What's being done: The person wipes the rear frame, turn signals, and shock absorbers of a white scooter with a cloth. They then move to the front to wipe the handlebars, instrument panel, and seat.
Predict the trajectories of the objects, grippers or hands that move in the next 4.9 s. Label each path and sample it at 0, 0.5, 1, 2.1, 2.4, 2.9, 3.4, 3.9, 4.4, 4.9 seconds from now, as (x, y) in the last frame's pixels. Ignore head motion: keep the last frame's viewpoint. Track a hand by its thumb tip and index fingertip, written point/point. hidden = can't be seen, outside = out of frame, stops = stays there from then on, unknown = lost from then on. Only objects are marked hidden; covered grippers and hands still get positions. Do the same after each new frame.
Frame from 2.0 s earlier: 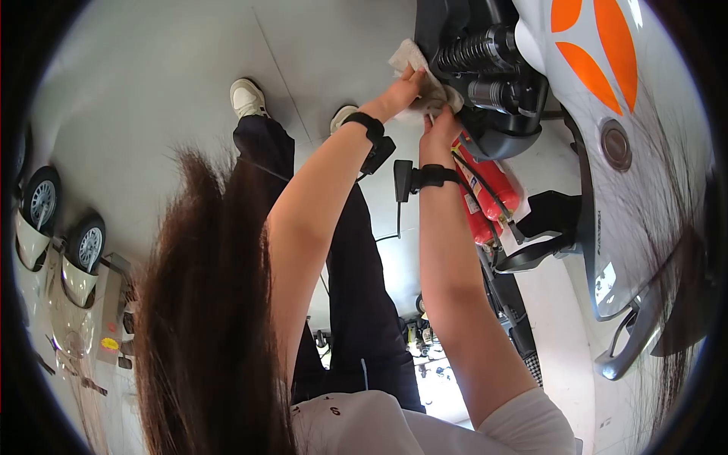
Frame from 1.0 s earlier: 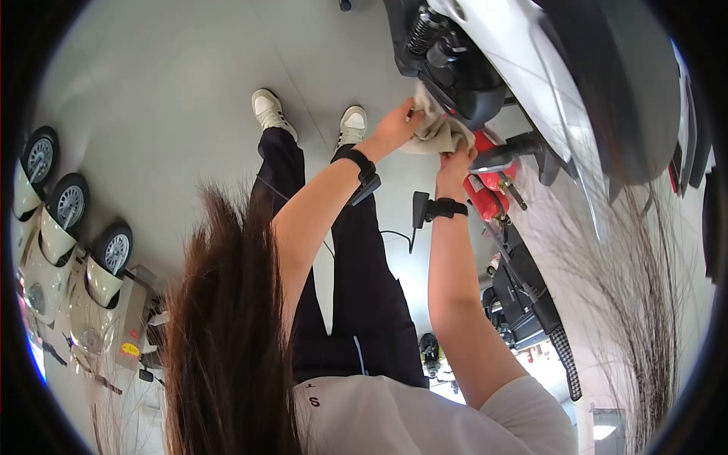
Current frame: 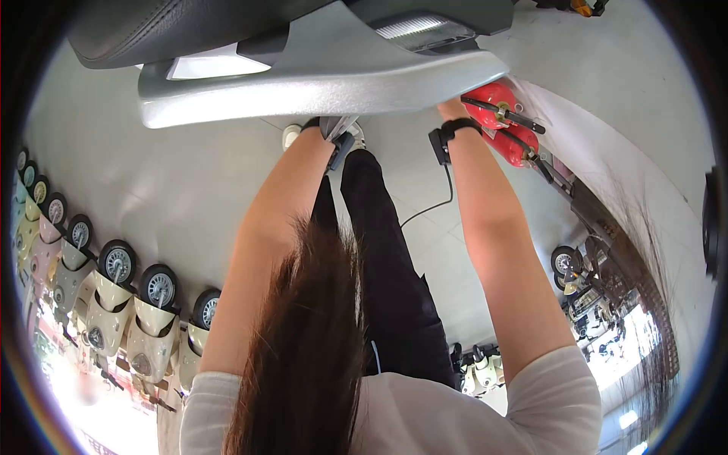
beige cleaning cloth: (392, 128) (401, 145) (299, 141) (179, 82) (174, 94) (226, 86) (213, 81) (569, 51) (496, 27) (604, 55)
left hand: (370, 88)/(362, 75) (354, 150)/(347, 136) (272, 153)/(267, 139) (153, 112)/(121, 106) (158, 122)/(141, 95) (187, 89)/(200, 34) (200, 99)/(204, 42) (485, 114)/(473, 61) (431, 89)/(376, 44) (539, 110)/(526, 78)
right hand: (428, 69)/(432, 58) (432, 143)/(438, 124) (325, 114)/(317, 92) (242, 43)/(259, 45) (228, 32)/(258, 44) (249, 108)/(247, 35) (268, 119)/(256, 27) unknown

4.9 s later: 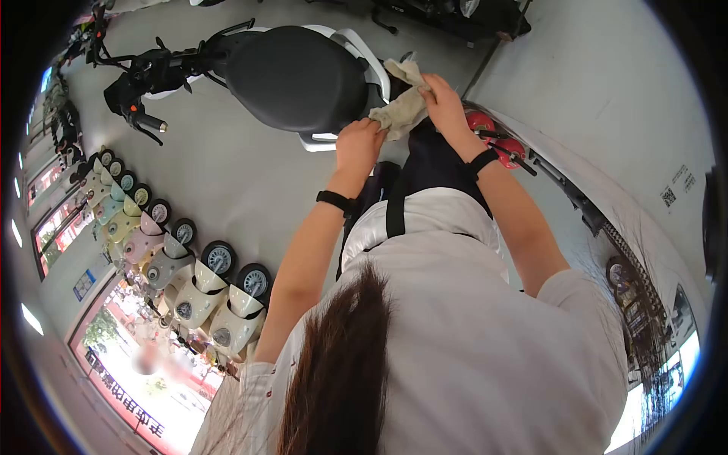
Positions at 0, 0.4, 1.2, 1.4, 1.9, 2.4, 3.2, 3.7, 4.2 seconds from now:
beige cleaning cloth: (403, 108) (356, 62) (333, 22) (356, 26) (390, 71) (394, 77) (351, 138) (313, 144) (327, 144)
left hand: (383, 134)/(377, 129) (385, 126)/(377, 125) (389, 112)/(384, 97) (391, 114)/(386, 95) (395, 128)/(387, 89) (396, 124)/(390, 98) (313, 142)/(314, 131) (288, 152)/(287, 140) (312, 148)/(314, 139)
right hand: (423, 89)/(422, 76) (375, 80)/(357, 60) (346, 40)/(340, 28) (340, 43)/(356, 32) (345, 46)/(357, 43) (358, 49)/(367, 48) (378, 120)/(389, 111) (333, 147)/(338, 133) (321, 153)/(333, 140)

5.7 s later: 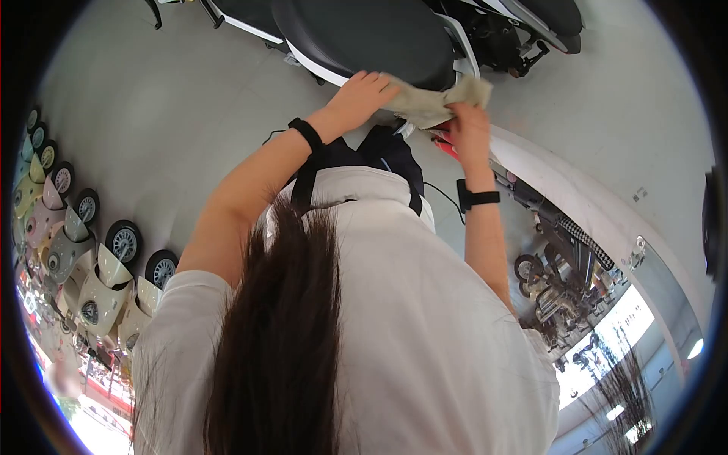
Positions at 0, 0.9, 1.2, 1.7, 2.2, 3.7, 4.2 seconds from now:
beige cleaning cloth: (430, 102) (418, 110) (405, 106) (430, 111) (453, 109) (465, 102) (447, 93)
left hand: (373, 99)/(395, 89) (379, 112)/(397, 100) (359, 103)/(380, 93) (388, 122)/(410, 110) (419, 121)/(429, 104) (462, 121)/(468, 101) (444, 126)/(436, 103)
right hand: (457, 118)/(453, 105) (433, 117)/(435, 107) (421, 120)/(419, 106) (452, 121)/(457, 107) (475, 115)/(480, 106) (470, 117)/(467, 104) (453, 105)/(451, 99)

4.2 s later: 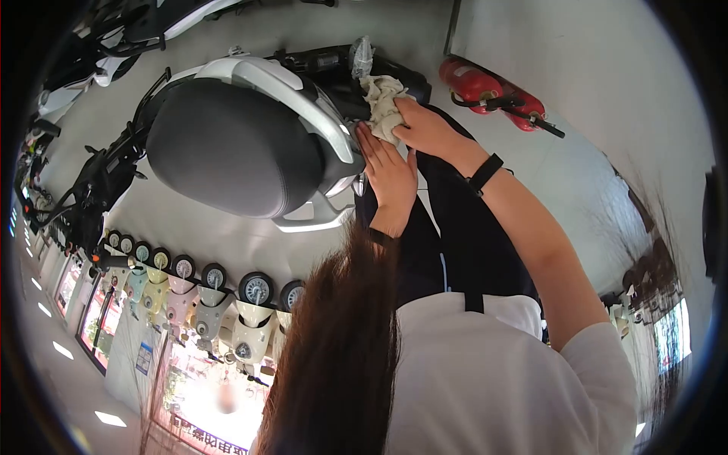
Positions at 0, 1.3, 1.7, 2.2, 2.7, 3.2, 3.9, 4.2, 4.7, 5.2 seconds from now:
beige cleaning cloth: (383, 106) (382, 85) (385, 82) (399, 107) (396, 99) (391, 113) (404, 112) (444, 131) (409, 72) (397, 66)
left hand: (412, 153)/(377, 136) (397, 107)/(372, 82) (401, 107)/(376, 81) (425, 120)/(405, 94) (420, 119)/(398, 89) (418, 151)/(400, 122) (422, 158)/(421, 128) (445, 160)/(454, 148) (414, 140)/(408, 121) (420, 112)/(413, 86)
right hand: (396, 127)/(396, 108) (377, 70)/(368, 67) (384, 72)/(376, 73) (421, 121)/(410, 121) (410, 116)/(411, 114) (406, 114)/(402, 104) (425, 119)/(420, 113) (455, 135)/(451, 133) (385, 97)/(386, 79) (392, 72)/(402, 64)

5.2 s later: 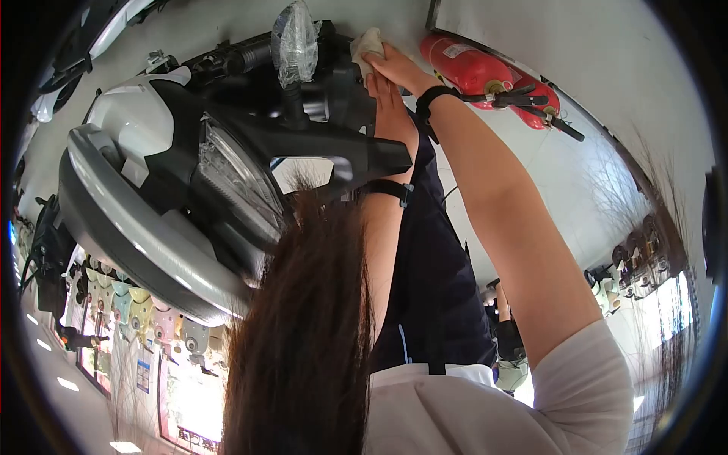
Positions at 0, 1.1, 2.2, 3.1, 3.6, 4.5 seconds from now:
beige cleaning cloth: (367, 48) (367, 53) (380, 62) (402, 68) (417, 70) (405, 66)
left hand: (403, 111)/(392, 76) (408, 108)/(394, 76) (405, 127)/(391, 97) (405, 118)/(402, 90) (414, 118)/(407, 90) (408, 111)/(403, 79)
right hand: (361, 57)/(373, 44) (368, 56)/(370, 52) (384, 81)/(392, 60) (402, 61)/(412, 45) (421, 64)/(429, 59) (408, 57)/(406, 56)

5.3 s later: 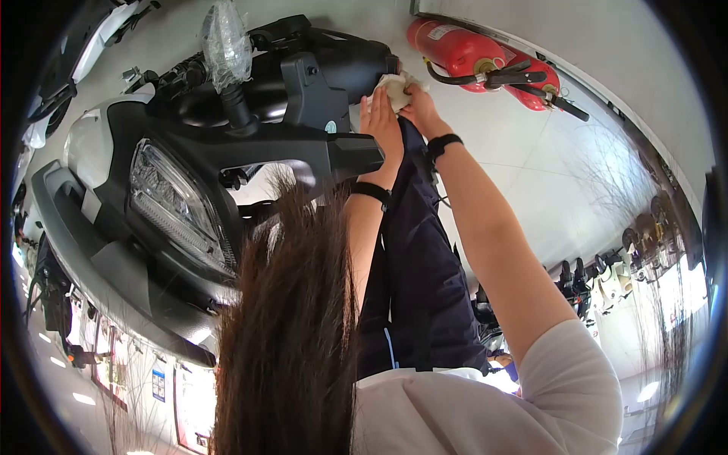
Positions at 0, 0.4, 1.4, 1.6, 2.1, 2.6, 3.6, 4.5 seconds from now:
beige cleaning cloth: (397, 90) (373, 100) (363, 73) (374, 86) (329, 51) (404, 164) (233, 383) outside
left hand: (392, 122)/(385, 95) (363, 152)/(344, 130) (336, 125)/(320, 116) (341, 127)/(326, 119) (354, 129)/(341, 121) (409, 191)/(397, 178) (233, 363)/(217, 363) (278, 390)/(234, 399)
right hand: (405, 84)/(396, 90) (361, 114)/(360, 113) (354, 96)/(350, 72) (370, 102)/(380, 84) (336, 69)/(336, 45) (402, 147)/(405, 122) (277, 403)/(255, 415) unknown

